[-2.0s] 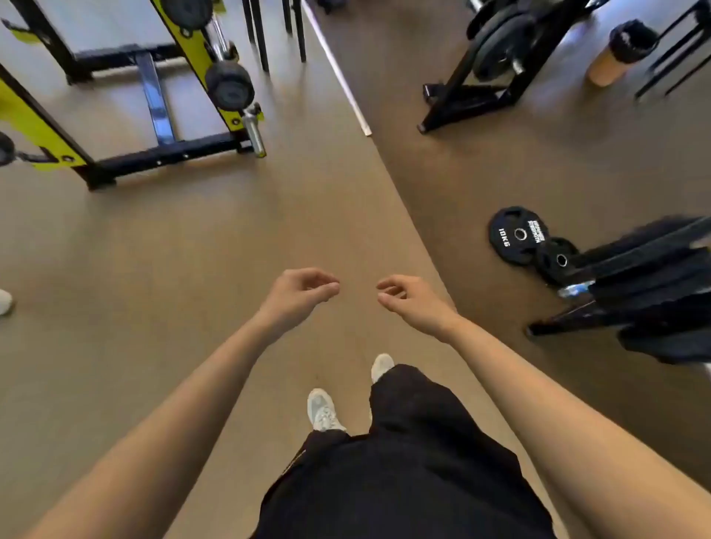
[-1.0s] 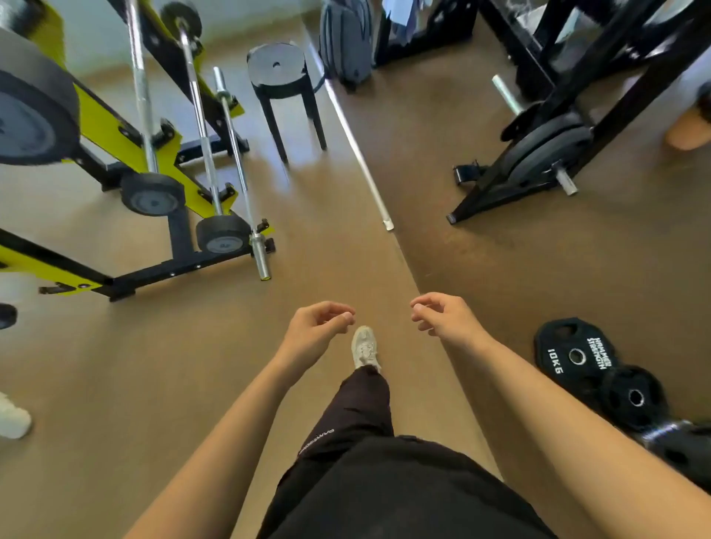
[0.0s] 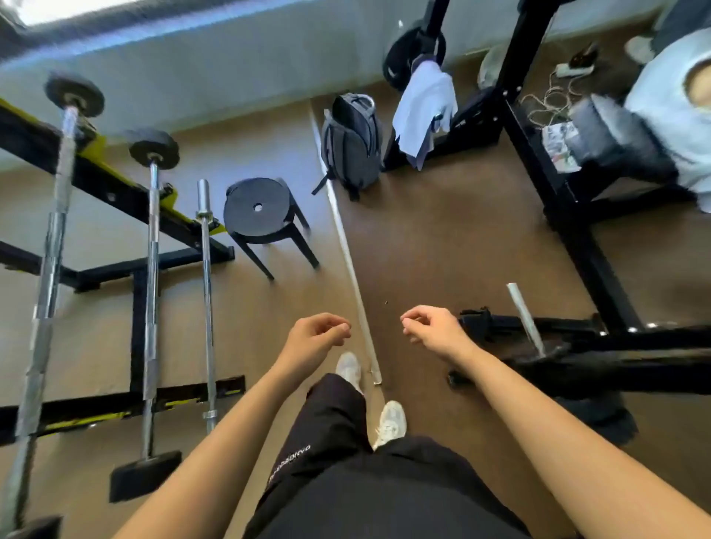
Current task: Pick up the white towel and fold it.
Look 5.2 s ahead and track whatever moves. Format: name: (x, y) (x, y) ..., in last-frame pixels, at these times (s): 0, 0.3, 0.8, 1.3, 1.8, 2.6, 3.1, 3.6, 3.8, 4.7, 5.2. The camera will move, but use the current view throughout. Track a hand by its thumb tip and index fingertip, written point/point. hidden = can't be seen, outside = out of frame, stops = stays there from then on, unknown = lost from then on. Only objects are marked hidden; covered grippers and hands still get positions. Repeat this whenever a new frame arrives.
white towel: (423, 106) (423, 106) (423, 106) (424, 119) (426, 118) (378, 82) (311, 78) (323, 111) (322, 124) (331, 132) (331, 148)
left hand: (345, 327)/(351, 329) (344, 215)/(350, 218) (373, 78)/(376, 82) (405, 75)/(407, 81) (427, 77)/(427, 78) (358, 9)/(350, 1) outside (270, 33)/(271, 40) (273, 54)/(272, 57) (300, 85)/(309, 90) (306, 114)/(318, 101)
right hand: (405, 324)/(401, 326) (394, 223)/(391, 225) (407, 98)/(403, 99) (435, 78)/(432, 73) (432, 65)/(433, 67) outside (345, 12)/(344, 7) (355, 76)/(347, 69) (351, 93)/(351, 90) (312, 97)/(316, 86) (312, 124)/(318, 104)

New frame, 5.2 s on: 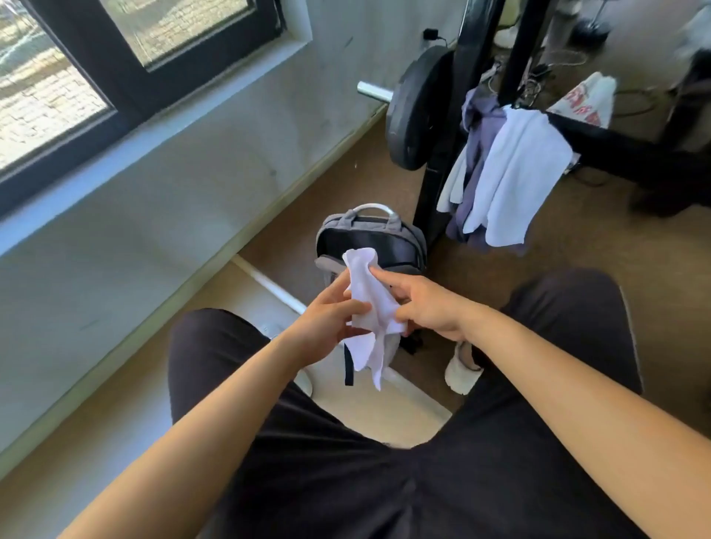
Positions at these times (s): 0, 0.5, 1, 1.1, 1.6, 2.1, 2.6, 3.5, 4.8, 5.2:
white towel: (371, 311) (384, 349) (364, 321) (364, 330) (376, 340) (394, 328) (404, 308) (364, 306) (371, 327) (368, 326)
left hand: (367, 304)/(374, 261) (372, 304)/(371, 284) (368, 297)/(369, 294) (367, 296)/(369, 293) (372, 304)/(378, 301) (375, 322)/(386, 320) (383, 325)/(378, 335) (297, 284)/(300, 281) (316, 296)/(307, 306) (371, 312)/(364, 319)
right hand: (389, 315)/(368, 265) (397, 318)/(379, 302) (376, 308)/(372, 297) (377, 303)/(377, 301) (379, 301)/(376, 281) (397, 283)/(388, 280) (425, 262)/(417, 261) (444, 275)/(441, 273) (416, 275)/(424, 282) (376, 312)/(375, 309)

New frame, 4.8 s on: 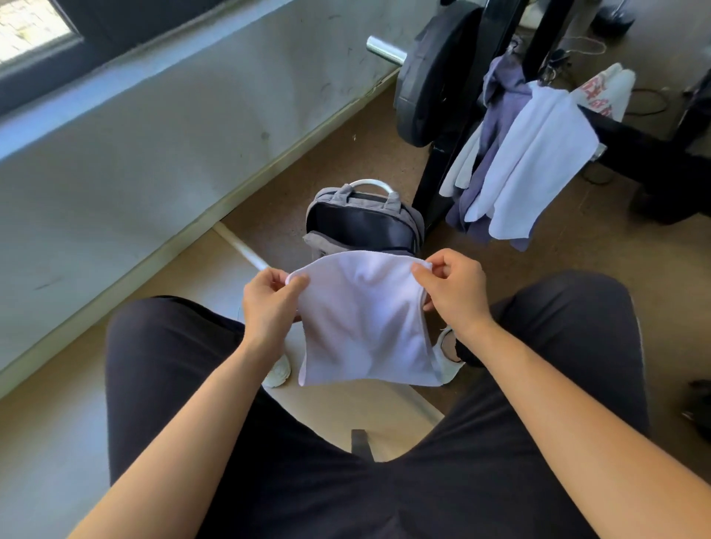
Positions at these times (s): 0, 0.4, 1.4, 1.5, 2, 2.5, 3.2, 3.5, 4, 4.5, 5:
white towel: (361, 317) (359, 316) (360, 304) (352, 307) (336, 299) (364, 304) (364, 294) (363, 286) (360, 282) (364, 277) (365, 295)
left hand: (303, 278)/(292, 288) (363, 300)/(355, 308) (353, 290)/(340, 281) (352, 285)/(346, 276) (291, 241)/(318, 250) (344, 285)/(350, 287) (340, 273)/(333, 261) (349, 285)/(333, 258) (349, 314)/(326, 250) (329, 288)/(325, 246) (304, 283)/(314, 287)
right hand: (416, 264)/(423, 272) (368, 301)/(367, 297) (401, 275)/(397, 265) (395, 279)/(390, 269) (365, 318)/(357, 307) (389, 275)/(381, 272) (398, 262)/(389, 257) (382, 289)/(384, 255) (387, 283)/(383, 272) (398, 282)/(386, 239) (412, 267)/(406, 279)

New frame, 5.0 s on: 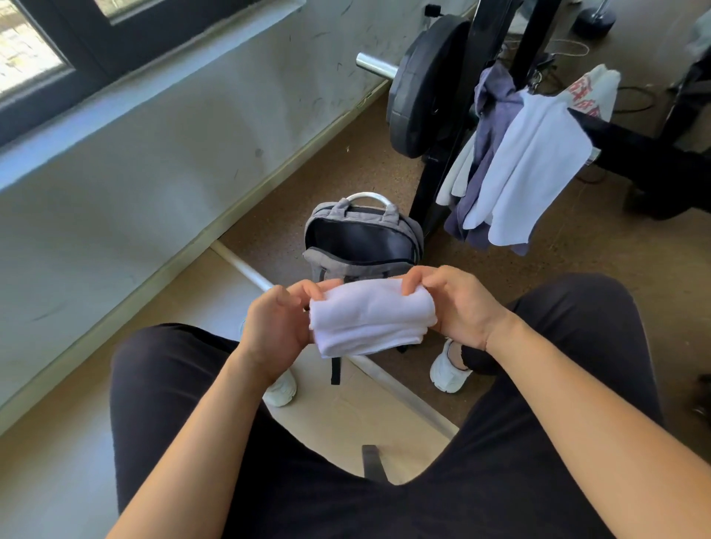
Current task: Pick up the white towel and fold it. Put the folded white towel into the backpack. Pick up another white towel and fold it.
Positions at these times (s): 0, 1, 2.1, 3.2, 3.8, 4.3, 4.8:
white towel: (371, 316) (378, 253) (363, 301) hidden hidden hidden hidden
white towel: (531, 167) (531, 167) (531, 167) (531, 167) (537, 151) (532, 133) (502, 103)
left hand: (309, 306)/(318, 310) (361, 276)/(371, 233) (339, 290)/(337, 224) (418, 212)/(422, 214) (536, 143)/(517, 155) (557, 123)/(549, 124) (494, 53)/(499, 74)
right hand: (417, 284)/(411, 296) (385, 264)/(393, 247) (377, 307)/(374, 291) (481, 170)/(500, 169) (571, 161)/(567, 171) (513, 162)/(503, 136) (516, 157)/(538, 126)

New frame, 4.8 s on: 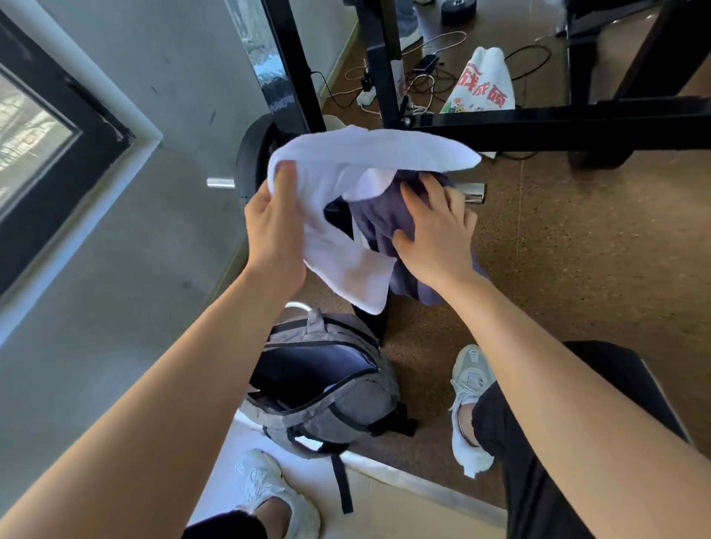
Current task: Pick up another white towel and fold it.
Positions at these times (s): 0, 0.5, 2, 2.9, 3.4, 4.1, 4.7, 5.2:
white towel: (344, 194) (264, 398) outside outside outside outside outside outside
left hand: (291, 166)/(309, 185) (233, 294)/(258, 332) (175, 517)/(188, 510) (166, 509)/(181, 530) outside/(293, 533) outside/(289, 535) outside/(290, 534) outside
right hand: (400, 229)/(406, 186) (382, 236)/(387, 188) (379, 497)/(391, 496) (384, 405)/(394, 407) outside/(287, 517) outside/(272, 533) outside/(271, 518) (287, 538)/(284, 537)

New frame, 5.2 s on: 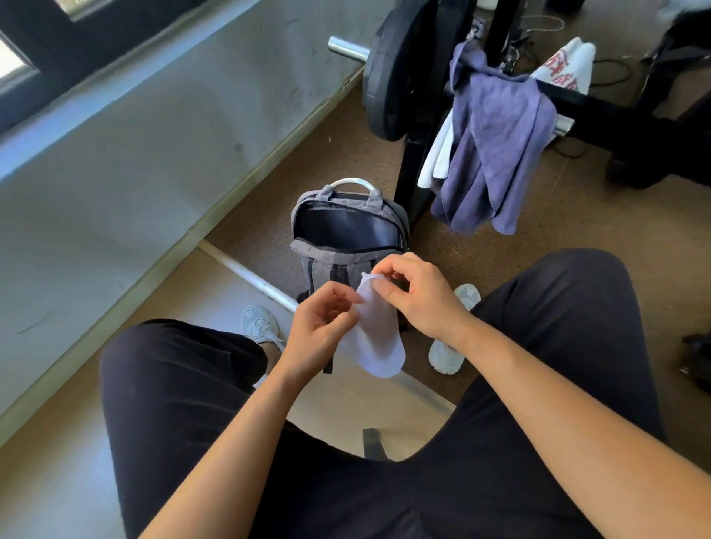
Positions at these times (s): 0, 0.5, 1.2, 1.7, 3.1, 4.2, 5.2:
white towel: (375, 328) (393, 308) (411, 310) (416, 296) (344, 302) (333, 345) (360, 327)
left hand: (354, 316)/(361, 306) (373, 333)/(371, 338) (384, 350)/(383, 329) (373, 348)/(372, 346) (269, 272)/(273, 273) (273, 270)/(276, 270) (368, 306)/(368, 309)
right hand: (374, 280)/(371, 280) (404, 249)/(400, 252) (481, 220)/(472, 225) (459, 235)/(454, 217) (437, 254)/(438, 259) (400, 362)/(351, 319) (374, 309)/(366, 298)

